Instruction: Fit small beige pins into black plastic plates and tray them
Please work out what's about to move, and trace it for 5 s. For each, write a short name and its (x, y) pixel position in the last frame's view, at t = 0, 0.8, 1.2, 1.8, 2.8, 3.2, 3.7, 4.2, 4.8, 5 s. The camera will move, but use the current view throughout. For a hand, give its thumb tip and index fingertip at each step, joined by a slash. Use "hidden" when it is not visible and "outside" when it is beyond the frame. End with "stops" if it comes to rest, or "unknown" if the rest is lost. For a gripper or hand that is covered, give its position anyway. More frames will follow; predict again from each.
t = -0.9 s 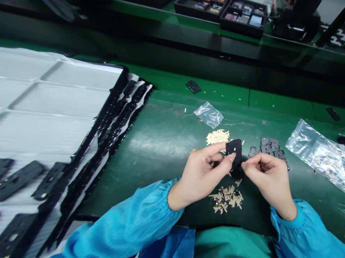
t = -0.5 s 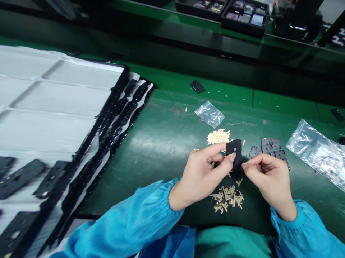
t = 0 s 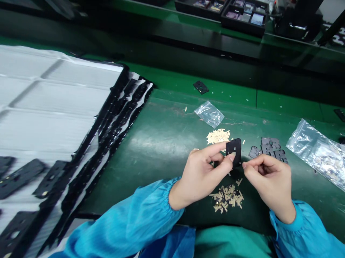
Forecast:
black plastic plate: (234, 153) (235, 154) (235, 154) (233, 154) (241, 154) (250, 130) (269, 148) stops
small beige pin piece: hidden hidden hidden hidden hidden hidden (238, 181) (246, 180) (239, 168) (238, 168)
left hand: (231, 156)/(238, 150) (233, 158)/(239, 149) (234, 158)/(241, 146) (234, 157)/(238, 147) (244, 157)/(238, 157) (239, 147)/(235, 141) (235, 191)/(235, 188) (241, 182)/(245, 188) (237, 169)/(241, 174) (237, 170)/(241, 177)
right hand: (245, 165)/(245, 171) (243, 166)/(245, 172) (243, 166)/(245, 173) (243, 162)/(248, 170) (246, 163)/(242, 173) (255, 132)/(251, 146) (243, 183)/(243, 185) (246, 181)/(247, 177) (243, 172)/(240, 172) (240, 169)/(238, 173)

